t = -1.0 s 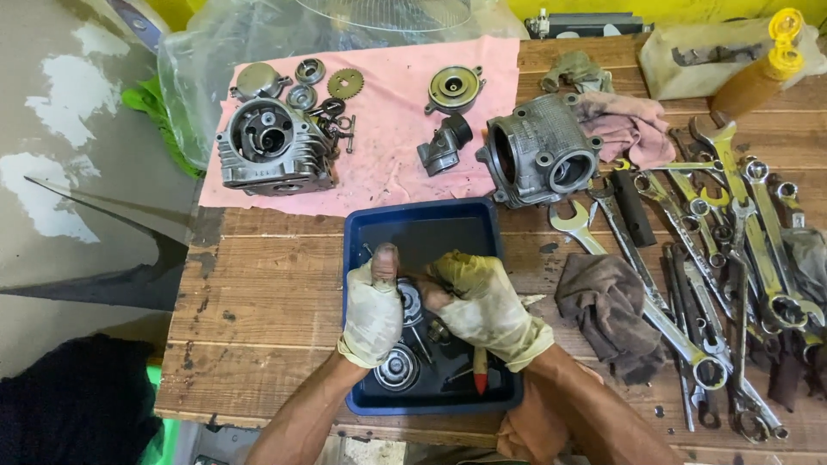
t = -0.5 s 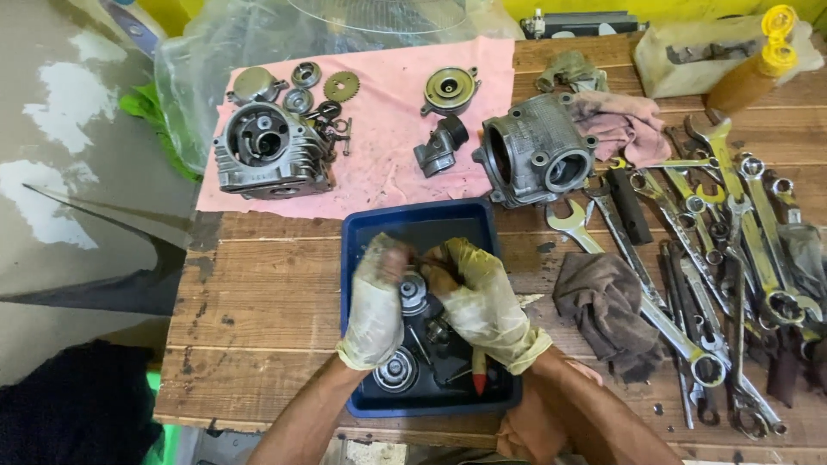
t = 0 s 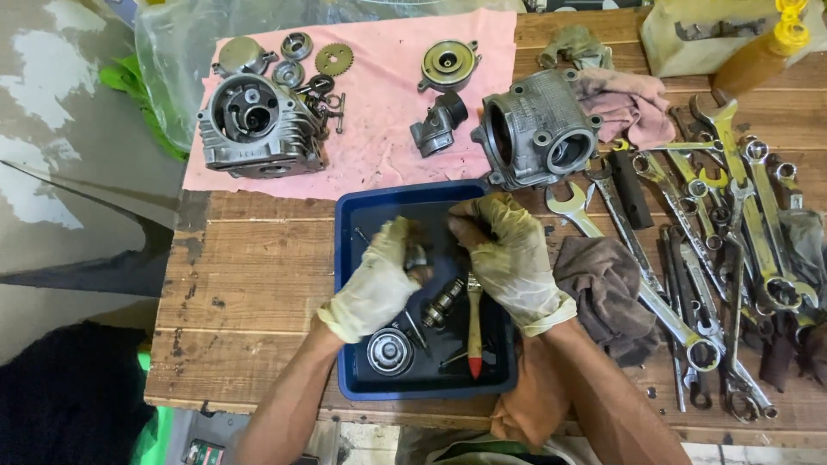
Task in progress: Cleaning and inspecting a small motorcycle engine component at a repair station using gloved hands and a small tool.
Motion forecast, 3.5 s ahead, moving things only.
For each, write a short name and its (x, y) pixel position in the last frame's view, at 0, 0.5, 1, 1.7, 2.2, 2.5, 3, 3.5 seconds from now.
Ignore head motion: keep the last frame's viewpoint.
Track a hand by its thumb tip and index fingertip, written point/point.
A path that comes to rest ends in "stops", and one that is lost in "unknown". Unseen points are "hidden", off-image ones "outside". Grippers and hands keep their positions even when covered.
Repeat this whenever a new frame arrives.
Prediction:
round silver metal cap: (415, 258) hidden hidden (391, 235) (381, 234) (387, 231) (394, 229) (392, 226)
wooden brush with red-tipped handle: (474, 323) (474, 323) (474, 323) (474, 323) (461, 255) (462, 245) (444, 251) (474, 218)
left hand: (422, 264)/(417, 224) (421, 275)/(432, 243) (421, 234)/(432, 237) (396, 212)/(413, 230) (359, 220)/(406, 211) (375, 213)/(409, 211) (381, 211)/(407, 197) (379, 204)/(409, 198)
right hand: (455, 222)/(454, 211) (464, 226)/(456, 217) (457, 221)/(463, 213) (466, 310)/(451, 281) (446, 286)/(449, 283) (438, 261)/(443, 249) (420, 242)/(431, 240) (452, 215)/(487, 168)

